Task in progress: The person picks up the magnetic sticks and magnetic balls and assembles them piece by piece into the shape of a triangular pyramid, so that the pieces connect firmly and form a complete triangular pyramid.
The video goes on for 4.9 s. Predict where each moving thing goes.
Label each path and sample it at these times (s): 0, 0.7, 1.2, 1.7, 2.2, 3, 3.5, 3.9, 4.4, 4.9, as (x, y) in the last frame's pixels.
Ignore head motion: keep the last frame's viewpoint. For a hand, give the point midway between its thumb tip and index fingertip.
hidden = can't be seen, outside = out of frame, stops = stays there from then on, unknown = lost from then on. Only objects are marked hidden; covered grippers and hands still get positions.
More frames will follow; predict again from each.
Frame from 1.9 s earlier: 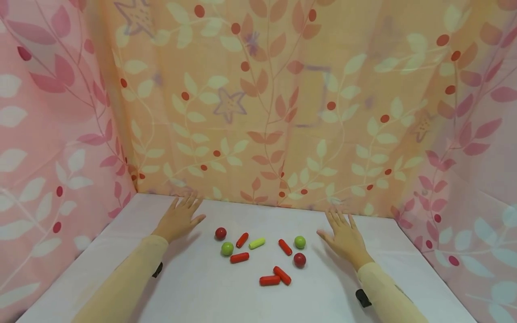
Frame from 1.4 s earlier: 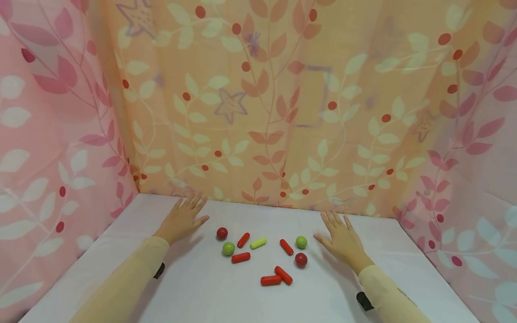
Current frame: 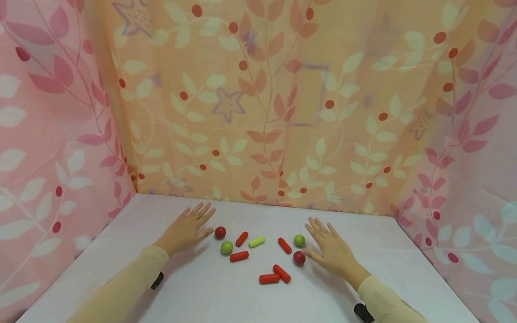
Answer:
left hand: (211, 221) (216, 226) (218, 228) (222, 230) (225, 234) (227, 239) (227, 243) stops
right hand: (304, 239) (298, 244) (291, 246) (289, 247) (284, 251) (280, 253) stops

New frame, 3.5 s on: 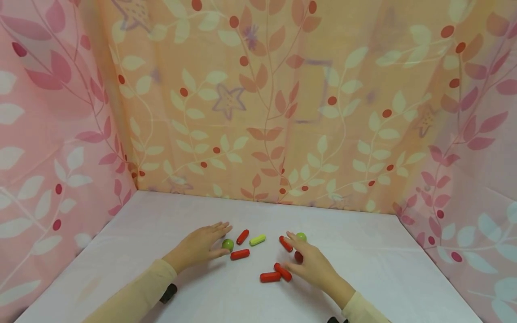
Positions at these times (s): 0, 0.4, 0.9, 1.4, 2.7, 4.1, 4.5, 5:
left hand: (228, 242) (226, 244) (225, 241) (225, 241) (226, 244) (227, 245) (232, 243) (239, 246)
right hand: (282, 252) (283, 253) (284, 253) (284, 253) (281, 266) stops

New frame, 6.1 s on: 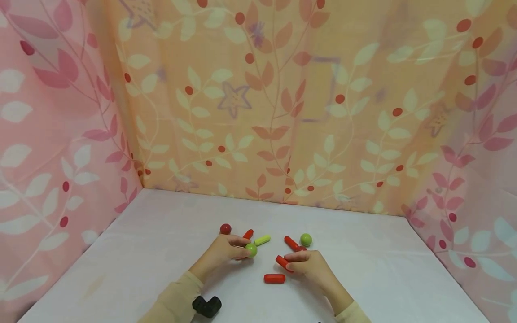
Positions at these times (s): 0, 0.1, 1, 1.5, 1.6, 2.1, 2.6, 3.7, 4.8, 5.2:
green magnetic ball: (251, 250) (252, 250) (254, 253) (255, 254) (255, 255) (256, 255) (257, 255) (259, 254) (264, 259) (266, 261)
red magnetic stick: (284, 264) (284, 264) (278, 259) (275, 258) (275, 258) (273, 259) (272, 260) (273, 262) (277, 273) (279, 275)
left hand: (250, 251) (251, 251) (254, 252) (254, 254) (255, 254) (256, 255) (257, 255) (256, 253) (263, 258) (264, 259)
right hand: (284, 264) (284, 263) (279, 259) (276, 258) (275, 259) (274, 258) (273, 259) (274, 259) (270, 261) (270, 261)

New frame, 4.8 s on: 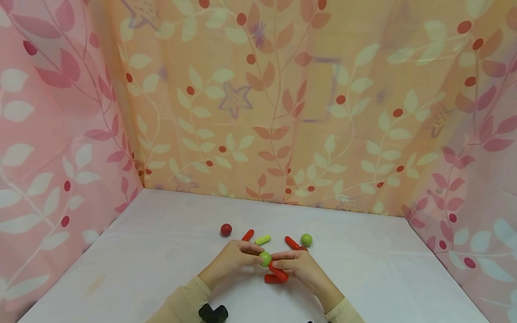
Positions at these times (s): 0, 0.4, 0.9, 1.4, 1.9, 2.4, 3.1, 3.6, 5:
green magnetic ball: (265, 259) (266, 261) (268, 262) (273, 256) (276, 255) stops
red magnetic stick: (278, 273) (280, 274) (281, 277) (286, 272) stops
red magnetic stick: (275, 279) (275, 279) (275, 279) (275, 279) (275, 279) (276, 280) (275, 282) (264, 282) (266, 264)
left hand: (264, 258) (265, 259) (267, 261) (265, 261) (267, 275) (273, 281) (272, 284) (259, 286) (263, 270)
right hand: (270, 261) (270, 261) (270, 262) (276, 255) (278, 253) stops

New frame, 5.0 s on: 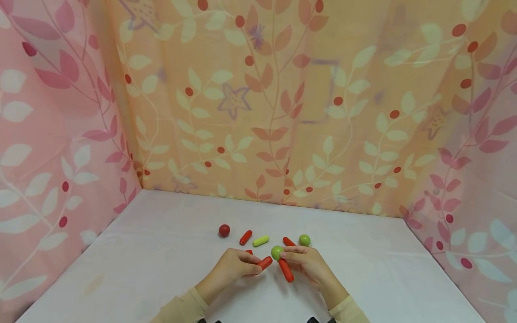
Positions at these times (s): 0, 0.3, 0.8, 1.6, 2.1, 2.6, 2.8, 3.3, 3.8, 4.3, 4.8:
red magnetic stick: (286, 270) (286, 270) (286, 270) (284, 271) (283, 272) (283, 273) (283, 274) (282, 277) (280, 278) (278, 277) (273, 281)
left hand: (261, 270) (262, 269) (262, 266) (261, 263) (260, 264) (259, 264) (261, 265) (259, 268) (258, 266) (257, 262) (253, 260)

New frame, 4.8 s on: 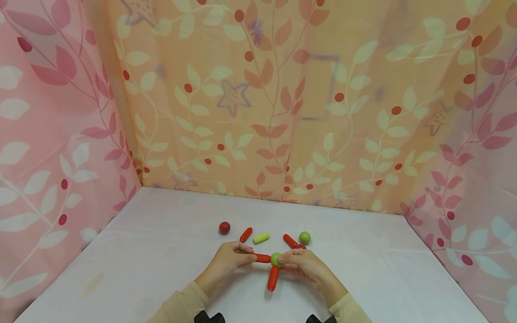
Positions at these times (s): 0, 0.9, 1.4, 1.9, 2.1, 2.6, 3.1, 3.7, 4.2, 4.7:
red magnetic ball: (225, 228) (225, 228) (225, 228) (225, 228) (225, 228) (225, 229) (226, 230) (231, 240) (240, 248) (244, 251)
left hand: (253, 258) (249, 253) (226, 228) (218, 221) (219, 222) (222, 225) (224, 229) (230, 240) (239, 247) (243, 251)

